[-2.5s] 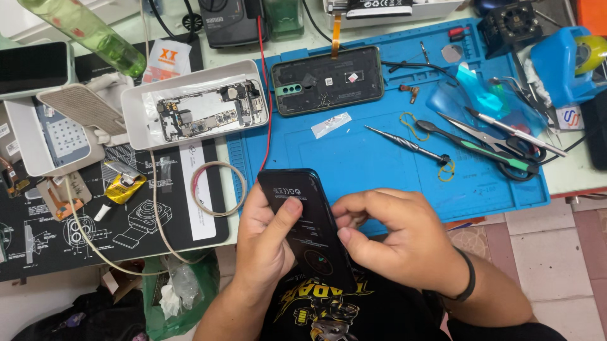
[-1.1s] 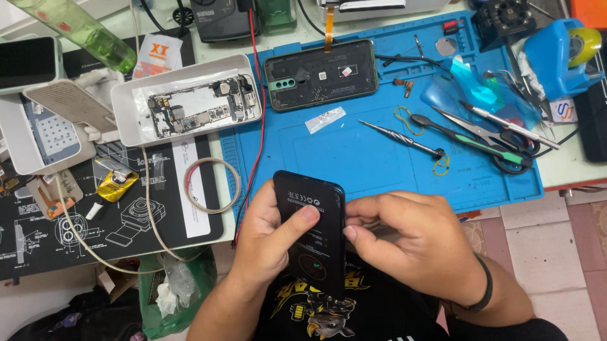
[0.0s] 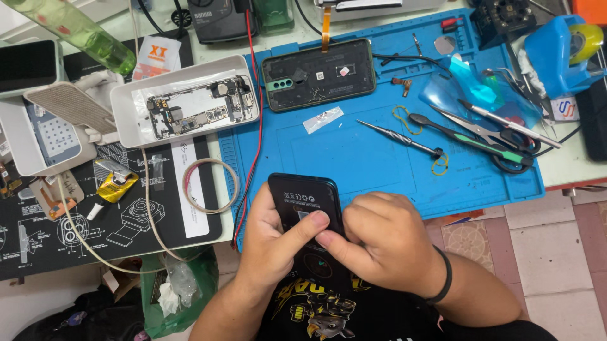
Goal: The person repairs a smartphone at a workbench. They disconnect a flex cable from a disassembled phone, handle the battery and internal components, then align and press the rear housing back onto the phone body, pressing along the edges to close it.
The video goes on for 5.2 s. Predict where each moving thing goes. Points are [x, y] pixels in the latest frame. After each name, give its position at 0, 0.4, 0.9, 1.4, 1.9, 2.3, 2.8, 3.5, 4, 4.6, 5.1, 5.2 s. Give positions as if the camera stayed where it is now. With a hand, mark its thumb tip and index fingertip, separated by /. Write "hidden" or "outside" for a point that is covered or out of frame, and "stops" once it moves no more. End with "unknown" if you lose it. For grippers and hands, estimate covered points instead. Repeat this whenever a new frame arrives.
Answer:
black smartphone with blue edges: [309, 230] [316, 234] [320, 239] [307, 234] [308, 232] [300, 224] [307, 224] [317, 237] [313, 239] [311, 237] [311, 229] [312, 229]
left hand: [319, 216]/[308, 191] [321, 217]/[313, 192] [327, 222]/[318, 199] [312, 215]/[302, 191] [310, 215]/[304, 188] [317, 220]/[297, 175] [322, 220]/[306, 182] [322, 229]/[315, 197] [316, 224]/[294, 177] [321, 224]/[292, 170] [326, 220]/[293, 157] [326, 221]/[291, 154]
right hand: [322, 238]/[361, 241] [327, 251]/[366, 245] [331, 240]/[364, 241] [319, 260]/[364, 254] [324, 283]/[368, 263] [320, 269]/[366, 265] [322, 269]/[367, 265] [332, 275]/[370, 268] [352, 242]/[343, 214] [353, 239]/[350, 216] [355, 235]/[351, 202] [356, 235]/[352, 199]

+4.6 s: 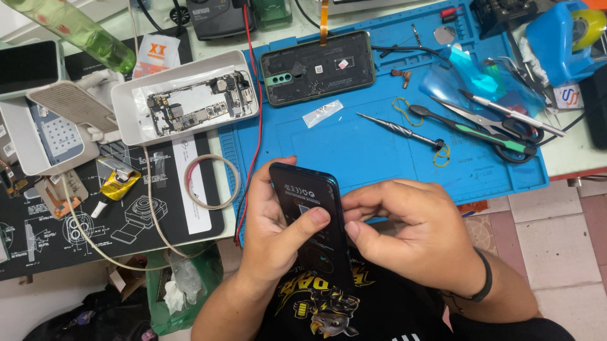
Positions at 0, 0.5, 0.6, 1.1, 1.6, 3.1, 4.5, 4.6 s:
black smartphone with blue edges: [311, 227] [311, 219] [313, 219] [317, 201] [313, 174] [227, 240] [281, 172] [282, 172]
left hand: [322, 214]/[292, 162] [326, 210]/[292, 149] [326, 211]/[290, 146] [342, 220]/[300, 138] [344, 206]/[308, 108] [182, 271]/[190, 195] [289, 165]/[258, 130] [276, 154]/[259, 130]
right hand: [353, 228]/[350, 205] [355, 225]/[350, 191] [356, 224]/[351, 188] [360, 202]/[356, 168] [368, 187]/[348, 153] [271, 268]/[267, 243] [311, 185]/[309, 170] [311, 186]/[309, 171]

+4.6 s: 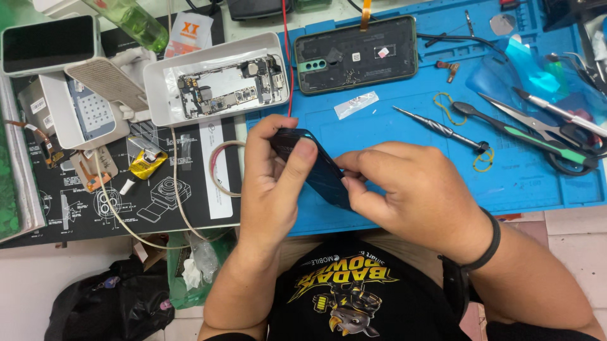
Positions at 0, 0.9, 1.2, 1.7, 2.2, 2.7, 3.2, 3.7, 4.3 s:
black smartphone with blue edges: [314, 169] [331, 175] [344, 178] [349, 179] [346, 180] [363, 173] [363, 177] [354, 172] [342, 170]
silver craft knife: [565, 115] [565, 115] [565, 115] [565, 115] [565, 115] [565, 115] [565, 115] [576, 112] [431, 254]
left hand: [309, 148]/[293, 121] [312, 149]/[309, 133] [331, 162]/[325, 141] [341, 167]/[330, 143] [354, 166]/[330, 139] [347, 164]/[322, 148] [340, 161]/[321, 154] [326, 156]/[306, 149] [314, 160]/[298, 156]
right hand: [345, 186]/[344, 169] [358, 191]/[349, 166] [371, 186]/[346, 136] [370, 178]/[360, 144] [377, 177]/[380, 164] [377, 182]/[385, 165] [491, 131]/[497, 122] [579, 117]/[586, 111] [405, 251]/[401, 227]

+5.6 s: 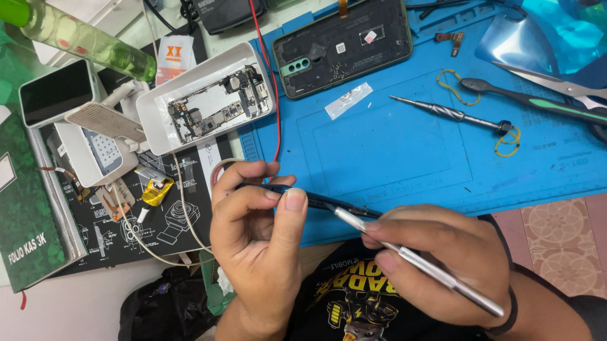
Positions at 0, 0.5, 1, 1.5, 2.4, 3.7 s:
black smartphone with blue edges: [318, 200] [314, 197] [307, 203] [320, 208] [292, 255] [304, 206]
silver craft knife: [413, 257] [428, 262] outside outside stops
left hand: [297, 196]/[274, 199] [288, 192]/[268, 194] [281, 200]/[260, 180] [303, 211]/[285, 178] [281, 225]/[274, 195] [322, 222]/[301, 191]
right hand: [386, 253]/[380, 224] [396, 256]/[392, 228] [534, 123]/[601, 26] [369, 232]/[394, 182] [308, 291]/[366, 280] [339, 221]/[339, 194]

